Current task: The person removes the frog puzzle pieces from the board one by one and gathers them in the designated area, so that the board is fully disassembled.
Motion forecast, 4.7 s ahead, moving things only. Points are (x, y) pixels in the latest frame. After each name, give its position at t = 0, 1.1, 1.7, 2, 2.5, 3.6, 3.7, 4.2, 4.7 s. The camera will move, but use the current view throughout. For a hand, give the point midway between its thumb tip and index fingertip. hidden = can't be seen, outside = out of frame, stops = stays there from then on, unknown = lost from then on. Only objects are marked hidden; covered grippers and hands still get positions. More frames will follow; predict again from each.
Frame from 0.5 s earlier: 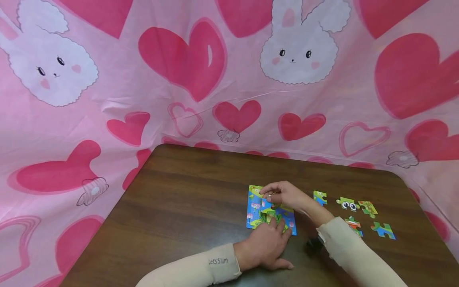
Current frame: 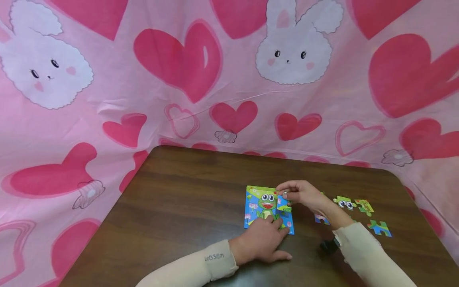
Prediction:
blue corner puzzle piece with green patch: (284, 204) (330, 229) (326, 245) stops
right hand: (281, 195) (326, 215) (322, 232) (320, 235) (322, 226) (285, 199) (282, 198) (270, 197) (261, 204)

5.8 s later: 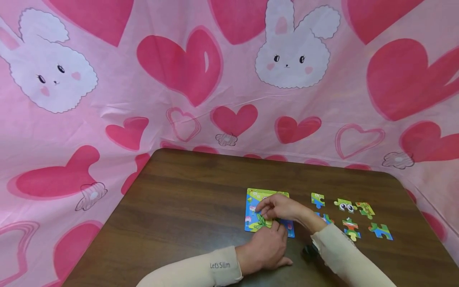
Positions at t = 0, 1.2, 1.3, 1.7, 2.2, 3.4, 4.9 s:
green frog-legs puzzle piece: (268, 221) (269, 215) (270, 213) (279, 211) (286, 208) (361, 232) (361, 257)
left hand: (289, 251) (289, 253) (288, 254) (288, 251) (288, 250) (288, 246) (263, 214)
right hand: (261, 217) (262, 206) (264, 204) (272, 202) (281, 203) (357, 224) (352, 238)

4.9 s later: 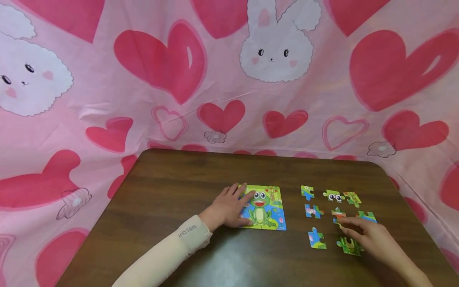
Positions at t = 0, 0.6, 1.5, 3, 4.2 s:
blue corner puzzle piece with lotus: (278, 222) (278, 222) (278, 222) (279, 220) (315, 209)
right hand: (341, 228) (297, 206) (269, 204) (265, 206) (316, 198)

